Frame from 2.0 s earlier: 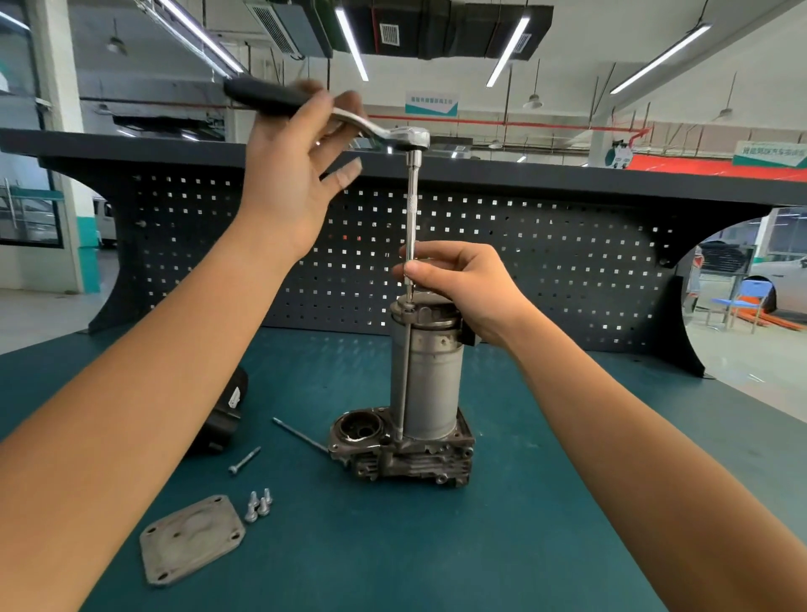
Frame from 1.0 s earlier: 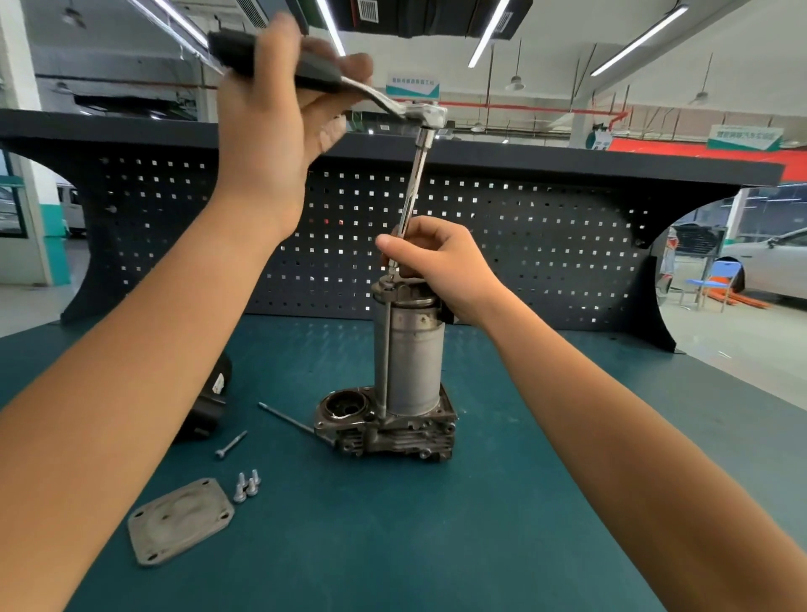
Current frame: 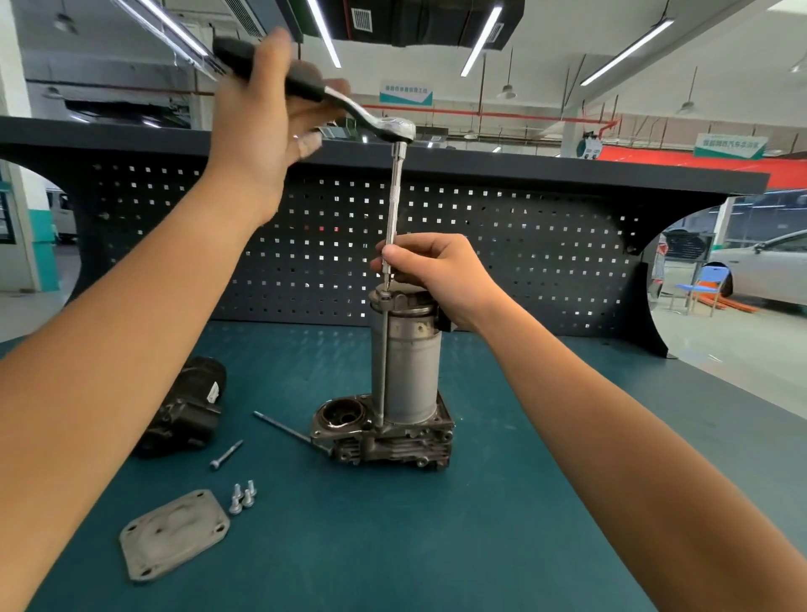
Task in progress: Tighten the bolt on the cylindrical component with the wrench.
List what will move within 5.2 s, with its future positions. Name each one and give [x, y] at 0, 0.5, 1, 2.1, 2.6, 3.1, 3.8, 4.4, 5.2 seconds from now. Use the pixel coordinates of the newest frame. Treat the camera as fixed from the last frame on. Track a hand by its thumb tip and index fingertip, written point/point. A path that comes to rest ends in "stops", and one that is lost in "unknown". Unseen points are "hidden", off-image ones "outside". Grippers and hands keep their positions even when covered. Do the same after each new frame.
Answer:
ratchet wrench with black handle and extension bar: [366, 119] [351, 128] [374, 117] [383, 117] [375, 113] [373, 121] [393, 129] [372, 120] [329, 123]
left hand: [292, 43]/[316, 75] [272, 72]/[300, 99] [310, 52]/[329, 77] [315, 43]/[326, 57] [331, 44]/[341, 60] [288, 54]/[305, 68] [388, 77]/[384, 80] [355, 62]/[357, 67] [263, 61]/[271, 74]
right hand: [382, 251]/[376, 254] [380, 254]/[367, 249] [383, 252]/[371, 250] [374, 251]/[376, 245] [371, 254]/[381, 249] [372, 256]/[369, 261] [376, 257]/[381, 256] [369, 257]/[373, 256] [398, 339]/[396, 272]

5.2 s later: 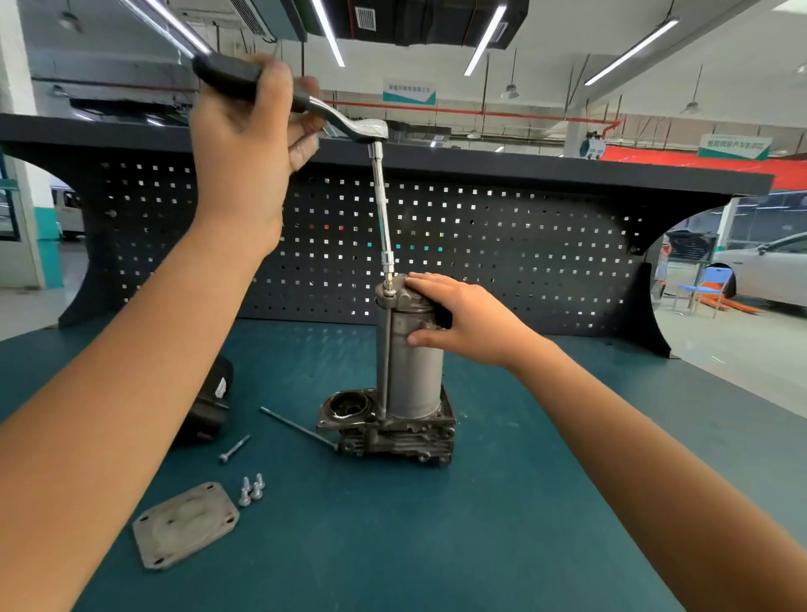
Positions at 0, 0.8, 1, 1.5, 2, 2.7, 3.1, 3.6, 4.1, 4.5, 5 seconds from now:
ratchet wrench with black handle and extension bar: [340, 122] [297, 413] [308, 474] [329, 510] stops
long thin steel bolt: [299, 427] [299, 427] [299, 427] [299, 427] [299, 427] [299, 427] [299, 427] [299, 427] [276, 427] hidden hidden
left hand: [278, 62]/[286, 75] [240, 393]/[242, 400] [298, 475]/[292, 468] [367, 475]/[355, 462] [371, 377]/[365, 376] [372, 381]/[367, 382] [373, 383]/[361, 373] [217, 435]/[230, 433] [334, 441]/[335, 437] [321, 366]/[325, 366] [399, 301]/[406, 269]
right hand: [404, 335]/[403, 270] [382, 327]/[397, 270] [378, 327]/[395, 274] [380, 327]/[395, 272] [381, 326]/[396, 271] [389, 321]/[394, 272] [387, 323]/[396, 267] [380, 318]/[394, 269] [365, 315]/[395, 279] [395, 344]/[390, 280] [386, 324]/[422, 275]

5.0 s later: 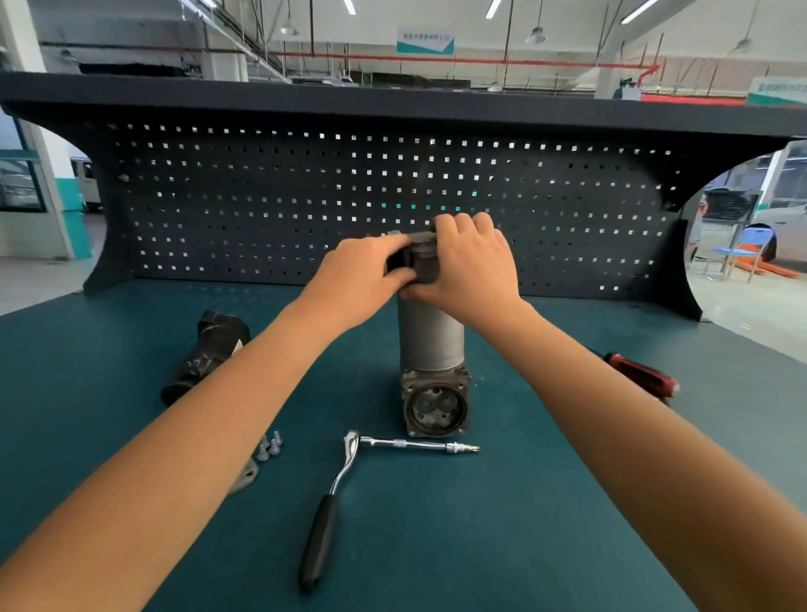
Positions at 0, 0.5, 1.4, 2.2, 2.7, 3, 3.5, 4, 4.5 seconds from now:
long thin steel bolt: hidden hidden [412, 285] [351, 202] [366, 268] [368, 298] [381, 299] [390, 296] [401, 300]
left hand: [412, 258]/[419, 224] [391, 263]/[396, 228] [402, 257]/[416, 241] [342, 135]/[358, 133] [373, 210]/[411, 191] [404, 249]/[428, 217] [398, 242]/[426, 223] [415, 241]/[440, 220] [412, 246]/[435, 223]
right hand: [399, 284]/[437, 231] [434, 300]/[421, 231] [436, 299]/[444, 232] [433, 302]/[437, 239] [444, 293]/[423, 230] [453, 295]/[439, 232] [449, 300]/[436, 225] stops

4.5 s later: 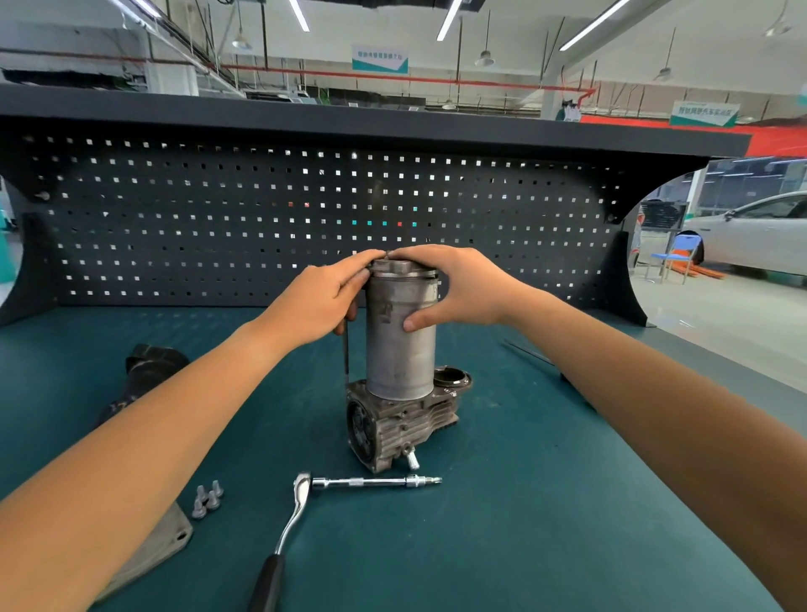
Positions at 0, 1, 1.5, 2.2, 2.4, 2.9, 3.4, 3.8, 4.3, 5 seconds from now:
long thin steel bolt: [345, 333] [353, 334] [353, 332] [351, 330] [346, 329] [341, 164] [380, 171] [400, 261] [391, 328] [397, 325]
left hand: [363, 268]/[387, 243] [364, 264]/[385, 243] [363, 264]/[386, 246] [353, 269]/[386, 242] [353, 268]/[386, 239] [301, 80]/[321, 78] [366, 82]/[376, 63] [425, 180]/[434, 188] [386, 357]/[377, 362] [396, 376]/[390, 383]

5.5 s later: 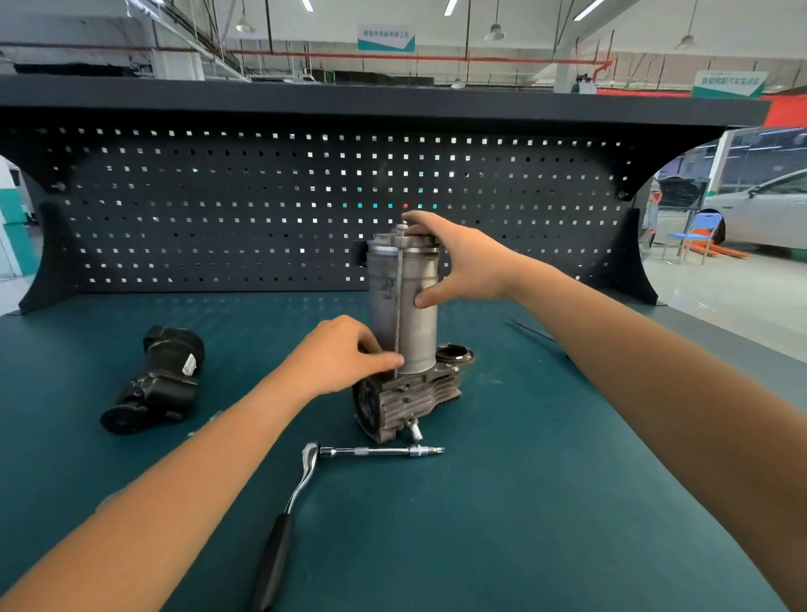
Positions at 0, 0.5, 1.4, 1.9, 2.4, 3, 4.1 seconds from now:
ratchet wrench with black handle and extension bar: [304, 480] [304, 480] [304, 480] [304, 480] [304, 480] [307, 477] [287, 442]
long thin steel bolt: [400, 300] [398, 302] [396, 302] [395, 300] [385, 301] stops
left hand: [402, 355]/[384, 365] [410, 296]/[389, 226] [404, 296]/[389, 228] [386, 276]/[371, 216] [367, 422]/[364, 367] [350, 462]/[345, 431] [328, 406]/[327, 418]
right hand: [413, 301]/[403, 214] [413, 299]/[398, 227] [401, 300]/[394, 227] [400, 299]/[395, 227] [387, 300]/[390, 225] [382, 302]/[391, 236] [379, 297]/[378, 224]

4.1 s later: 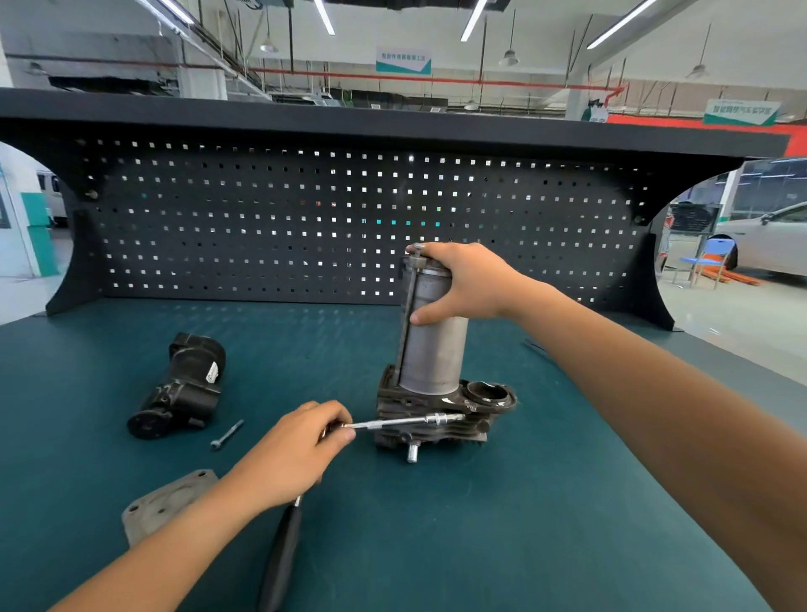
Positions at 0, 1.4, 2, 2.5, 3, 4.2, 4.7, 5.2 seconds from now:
ratchet wrench with black handle and extension bar: [313, 454] [268, 180] [307, 103] [368, 72] [404, 70] hidden hidden [422, 69]
left hand: [353, 420]/[351, 432] [332, 158]/[318, 166] [371, 127]/[349, 130] [416, 116]/[397, 106] [441, 114]/[427, 104] unknown
right hand: [407, 313]/[407, 243] [432, 195]/[408, 228] [429, 257]/[399, 249] [426, 255]/[399, 246] [428, 237]/[410, 226] [413, 197]/[405, 199] [386, 295]/[398, 227] [450, 131]/[406, 187]

